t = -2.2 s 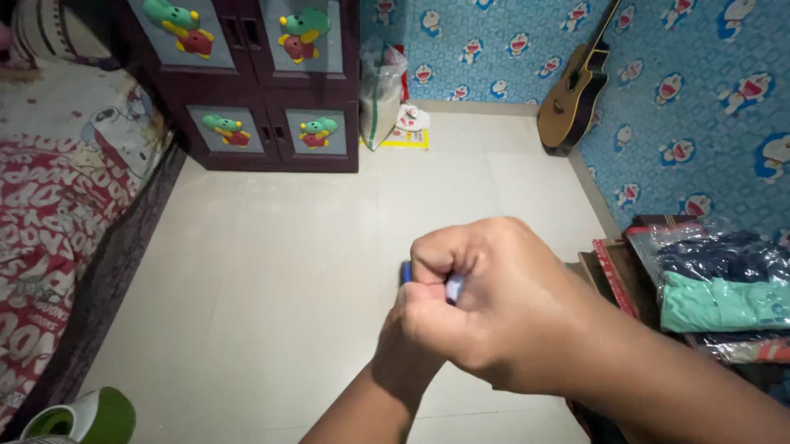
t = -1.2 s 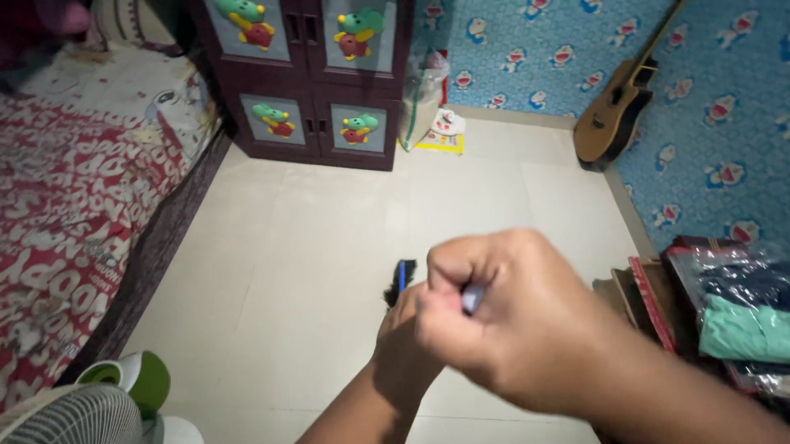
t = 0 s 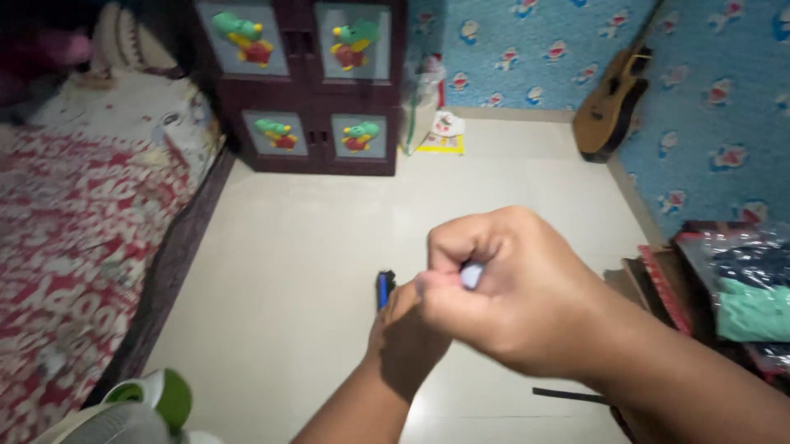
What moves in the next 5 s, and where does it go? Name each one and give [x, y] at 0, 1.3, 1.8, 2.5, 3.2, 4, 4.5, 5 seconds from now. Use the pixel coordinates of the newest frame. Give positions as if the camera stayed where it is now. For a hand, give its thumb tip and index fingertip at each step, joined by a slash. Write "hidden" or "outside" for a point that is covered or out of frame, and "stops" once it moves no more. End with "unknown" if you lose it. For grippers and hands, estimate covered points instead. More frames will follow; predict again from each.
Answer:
blue broom with black bristles: [397, 296] [264, 349] [323, 338] [394, 382] [733, 414] outside outside outside
left hand: [468, 299]/[461, 288] [299, 351]/[300, 342] [415, 319]/[421, 308] [452, 377]/[447, 376] outside outside outside outside
right hand: [426, 294]/[466, 317] [263, 350]/[292, 378] [482, 274]/[482, 319] [547, 390]/[557, 415] outside outside outside outside

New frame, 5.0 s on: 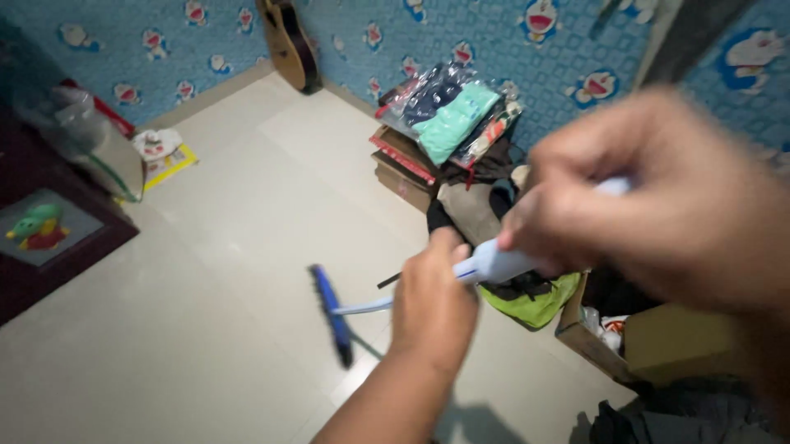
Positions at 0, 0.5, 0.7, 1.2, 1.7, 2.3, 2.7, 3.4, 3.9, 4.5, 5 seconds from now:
blue broom with black bristles: [389, 302] [372, 389] [340, 381] [540, 352] [438, 378] [699, 420] [507, 398] [537, 359] [320, 405] outside outside
left hand: [463, 248]/[456, 260] [448, 358]/[458, 346] [413, 355]/[414, 355] [578, 335]/[585, 319] [495, 369]/[488, 365] [729, 402]/[751, 382] [560, 383]/[566, 369] [599, 346]/[595, 345] [393, 373]/[388, 375] [433, 405]/[439, 392] outside
right hand: [531, 207]/[585, 251] [435, 374]/[474, 404] [442, 379]/[464, 408] [573, 311]/[630, 346] [559, 404]/[583, 437] [769, 383]/outside [657, 384]/[660, 407] [575, 387]/[603, 418] [437, 385]/[440, 408] outside outside

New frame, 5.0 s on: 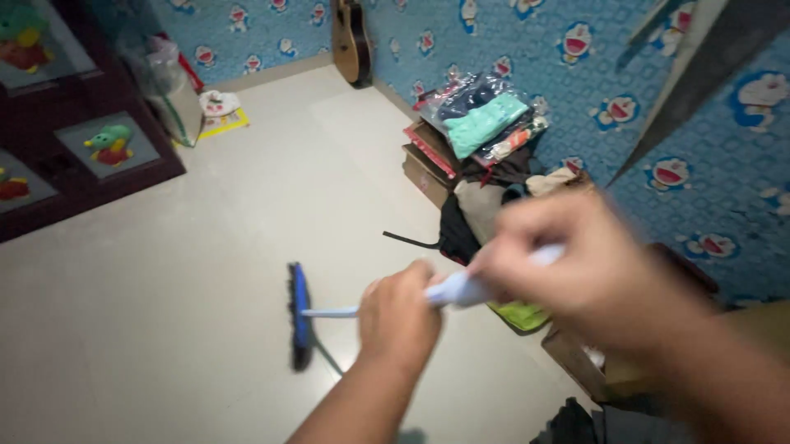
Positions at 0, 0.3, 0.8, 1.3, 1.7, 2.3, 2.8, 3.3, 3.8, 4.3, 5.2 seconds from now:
blue broom with black bristles: [358, 311] [467, 301] [218, 396] [247, 326] [93, 441] [205, 377] [150, 439] [374, 390] outside [490, 397] [518, 385]
left hand: [441, 278]/[432, 287] [509, 284]/[505, 280] [313, 354]/[306, 365] [330, 307]/[333, 305] [212, 387]/[209, 384] [309, 319]/[315, 311] [267, 384]/[265, 383] [480, 336]/[481, 328] outside/[567, 413] [549, 384]/[552, 380] [554, 392]/[556, 390]
right hand: [493, 264]/[510, 292] [497, 262]/[530, 295] [315, 373]/[338, 396] [197, 324]/[238, 345] [152, 399]/[177, 420] [214, 292]/[245, 330] [234, 397]/[266, 428] [602, 308]/[648, 363] outside [722, 414]/[710, 441] [695, 438]/outside

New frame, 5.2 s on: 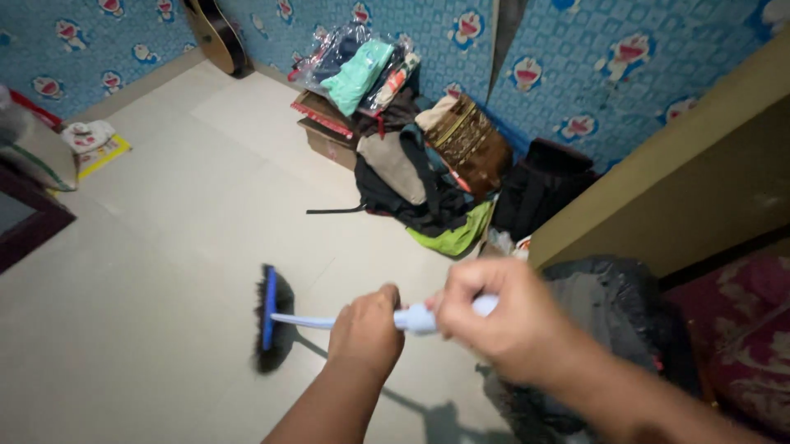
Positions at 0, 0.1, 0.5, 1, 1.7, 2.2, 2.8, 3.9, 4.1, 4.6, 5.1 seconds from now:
blue broom with black bristles: [331, 323] [330, 298] [322, 230] [133, 324] [96, 265] [9, 301] [108, 237] [184, 202] [172, 198] [216, 112] [132, 216]
left hand: [392, 317]/[395, 314] [403, 279]/[397, 278] [383, 241]/[380, 229] [229, 298]/[231, 299] [199, 249]/[222, 241] [133, 256]/[140, 260] [211, 234]/[206, 227] [250, 195]/[248, 198] [237, 194]/[240, 193] [288, 126]/[278, 118] [210, 206]/[213, 207]
right hand: [438, 308]/[453, 328] [468, 253]/[466, 280] [304, 226]/[336, 238] [213, 264]/[234, 277] [3, 273]/[46, 272] [75, 204]/[102, 221] [91, 190]/[132, 194] [222, 131]/[244, 136] [248, 126]/[262, 132] [192, 88]/[214, 88] [195, 147]/[227, 146]

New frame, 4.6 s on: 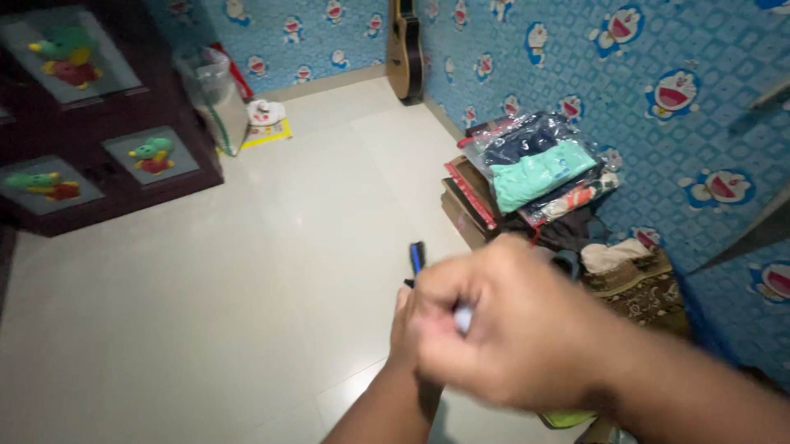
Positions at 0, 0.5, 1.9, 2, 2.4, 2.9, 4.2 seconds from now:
blue broom with black bristles: [426, 290] [279, 347] [256, 277] [289, 263] [255, 322] [359, 164] [373, 195]
left hand: [491, 303]/[481, 279] [355, 331]/[357, 330] [346, 230]/[352, 227] [348, 230]/[358, 230] [330, 297]/[330, 297] [415, 157]/[422, 147] [414, 195]/[409, 194]
right hand: [436, 332]/[466, 345] [383, 323]/[421, 340] [315, 146]/[341, 180] [287, 198]/[314, 227] [343, 257]/[361, 273] [418, 65]/[441, 91] [425, 146]/[442, 158]

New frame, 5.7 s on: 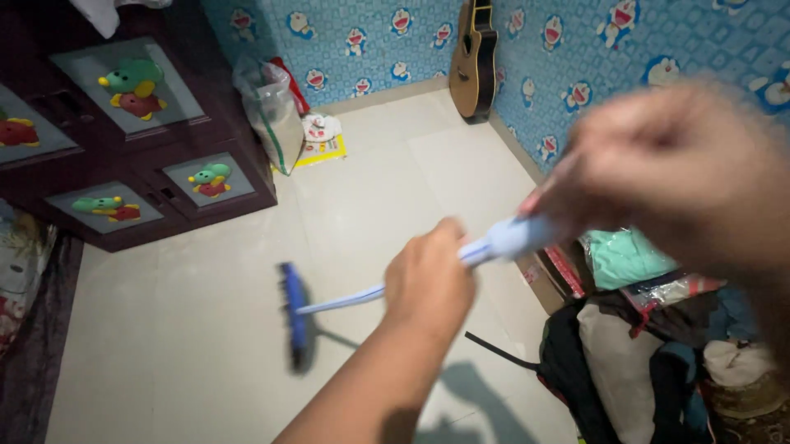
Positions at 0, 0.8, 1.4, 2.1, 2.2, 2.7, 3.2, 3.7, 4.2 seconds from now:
blue broom with black bristles: [381, 292] [298, 341] [327, 269] [265, 273] [311, 239] [365, 271] [433, 153] [394, 214] [465, 114]
left hand: [463, 247]/[459, 248] [370, 312]/[374, 310] [386, 254]/[391, 258] [364, 231]/[369, 226] [397, 207]/[404, 204] [421, 261]/[419, 261] [483, 136]/[483, 134] [441, 210]/[433, 212] [491, 108]/[491, 108]
right hand: [576, 174]/[579, 210] [389, 292]/[414, 312] [309, 271]/[357, 288] [357, 160]/[410, 195] [396, 148]/[435, 160] [458, 206]/[478, 222] [510, 54]/[546, 58] [466, 165]/[493, 176] [510, 1]/[540, 25]

